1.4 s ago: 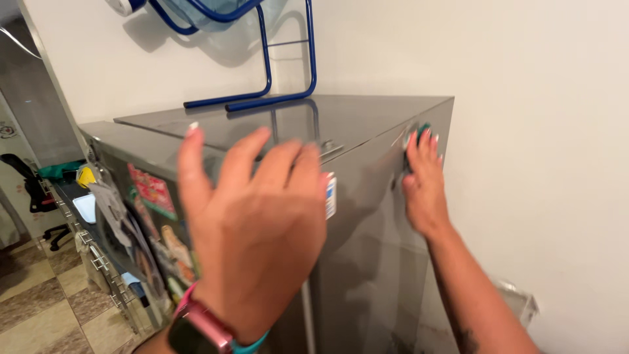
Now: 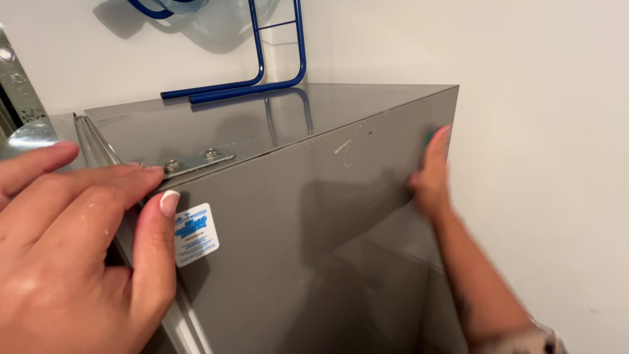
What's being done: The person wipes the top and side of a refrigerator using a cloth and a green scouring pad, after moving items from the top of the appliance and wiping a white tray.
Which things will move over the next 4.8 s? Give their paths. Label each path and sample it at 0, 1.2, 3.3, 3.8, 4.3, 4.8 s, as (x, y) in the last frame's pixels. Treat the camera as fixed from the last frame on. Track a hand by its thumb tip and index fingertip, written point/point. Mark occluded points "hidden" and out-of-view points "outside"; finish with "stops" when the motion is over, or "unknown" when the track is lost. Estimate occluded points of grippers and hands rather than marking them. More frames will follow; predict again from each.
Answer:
green scouring pad: (429, 141) (296, 238) hidden hidden hidden (319, 334)
left hand: (158, 181)/(156, 183) (162, 198)/(164, 180) unknown
right hand: (418, 187)/(441, 131) outside/(266, 251) (390, 269)/(408, 224) (415, 233)/(426, 207) (422, 250)/(429, 233) outside

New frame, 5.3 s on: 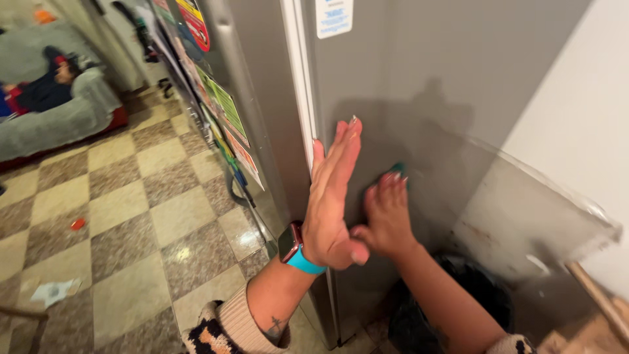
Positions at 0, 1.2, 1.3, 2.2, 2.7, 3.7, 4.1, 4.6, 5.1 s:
green scouring pad: (394, 173) (419, 197) (421, 198) (429, 251) (395, 336) (375, 330) (377, 348) outside outside
trash bin with black liner: (450, 307) (450, 307) (450, 307) (450, 307) (450, 307) (446, 321) outside outside outside
left hand: (370, 265)/(356, 136) (372, 231)/(395, 198) (381, 234)/(400, 203) (425, 286)/(429, 261) (390, 338)/(387, 330) (372, 330)/(371, 329) (370, 348)/(371, 344) outside outside
right hand: (355, 234)/(372, 185) (430, 204)/(454, 177) (387, 243)/(412, 206) (442, 253)/(449, 252) (418, 336)/(415, 340) outside outside outside outside

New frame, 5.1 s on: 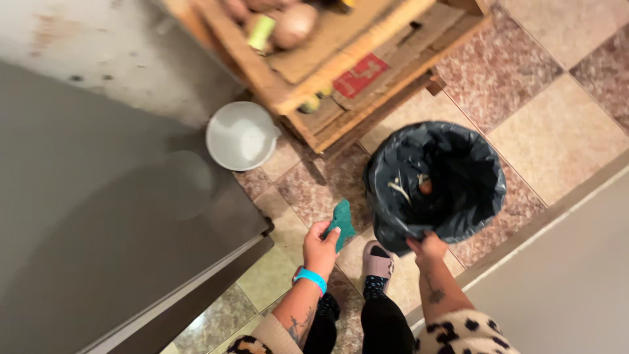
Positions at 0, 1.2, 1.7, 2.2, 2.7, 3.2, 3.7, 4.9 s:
green scouring pad: (341, 223) (278, 186) (256, 184) (272, 192) (357, 146) (325, 142) (297, 137) (119, 107)
trash bin with black liner: (435, 185) (420, 154) stops
white plastic bucket: (241, 136) (241, 136) (240, 138) (312, 205) (450, 121) (420, 31) (384, 68) (384, 68)
left hand: (339, 230)/(334, 225) (278, 190)/(275, 190) (255, 188)/(252, 189) (271, 198)/(267, 197) (355, 151)/(347, 147) (326, 148)/(318, 146) (298, 141)/(288, 136) (133, 170)/(73, 165)
right hand: (430, 229)/(430, 235) (292, 173)/(292, 171) (267, 152)/(272, 154) (356, 213)/(357, 211) (493, 175)/(493, 173) (432, 28)/(432, 44) (355, 97)/(357, 101) (109, 104)/(110, 97)

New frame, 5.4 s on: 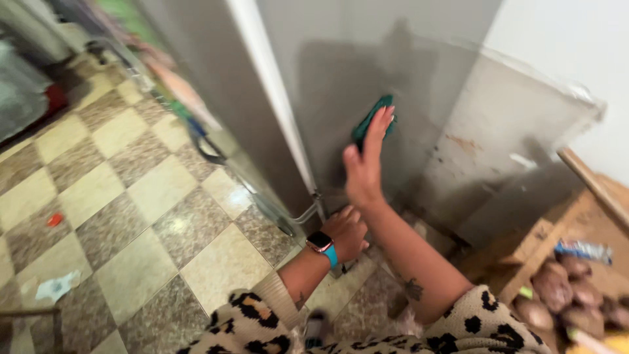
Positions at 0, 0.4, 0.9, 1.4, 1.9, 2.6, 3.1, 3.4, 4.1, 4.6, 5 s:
green scouring pad: (371, 122) (383, 82) (372, 110) (409, 107) (376, 201) (123, 195) (85, 108) (74, 62) (54, 10) outside outside
left hand: (370, 247)/(365, 231) (350, 240)/(345, 235) (344, 182)/(357, 152) (344, 179)/(356, 150) (357, 191)/(361, 172) (106, 197)/(115, 175) (81, 110)/(85, 103) (68, 61)/(74, 58) (40, 3)/(46, 0) outside outside
right hand: (354, 147)/(382, 111) (351, 137)/(382, 85) (348, 145)/(376, 106) (400, 123)/(422, 98) (380, 188)/(382, 185) (132, 189)/(127, 183) (81, 95)/(81, 101) (67, 54)/(69, 52) (62, 15)/(64, 10) outside outside

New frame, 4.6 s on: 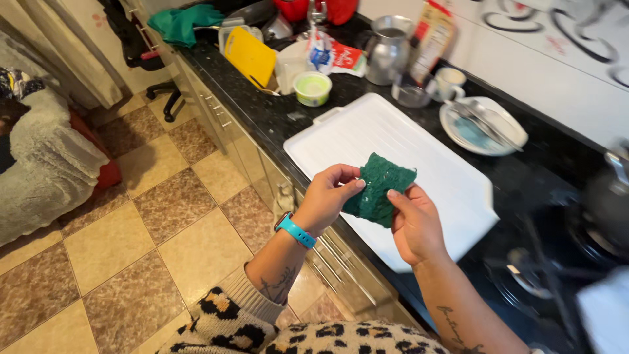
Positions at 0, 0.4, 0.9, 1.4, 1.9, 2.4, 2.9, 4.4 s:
green scouring pad: (378, 189) (320, 106) (314, 87) (319, 90) (313, 87) (319, 73) hidden (356, 107)
left hand: (363, 181)/(360, 173) (291, 124)/(292, 119) (287, 114)/(290, 111) (304, 97)/(307, 96) (304, 85)/(308, 85) (308, 52)/(317, 64) (339, 71)/(347, 78) (344, 96)/(372, 82)
right hand: (391, 191)/(391, 180) (328, 105)/(331, 95) (300, 97)/(314, 88) (309, 101)/(315, 94) (305, 93)/(315, 92) (326, 64)/(335, 61) (323, 71)/(336, 64) (363, 115)/(364, 120)

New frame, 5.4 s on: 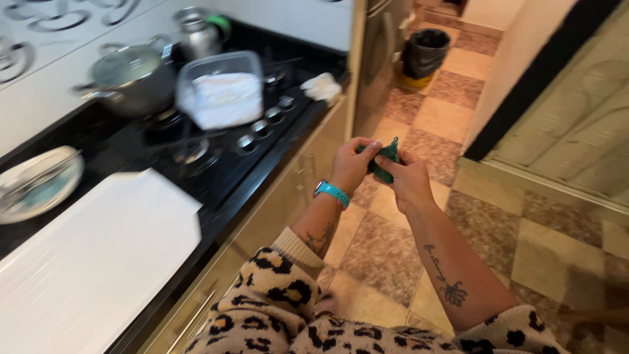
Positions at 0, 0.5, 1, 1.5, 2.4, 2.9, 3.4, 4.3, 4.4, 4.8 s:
green scouring pad: (385, 160) (457, 67) (500, 22) outside outside outside outside outside outside outside
left hand: (381, 143)/(377, 142) (460, 53)/(449, 54) (501, 11)/(494, 15) outside outside outside outside outside outside outside
right hand: (377, 156)/(385, 153) (463, 62)/(465, 61) (509, 19)/(508, 18) outside outside outside outside outside outside outside

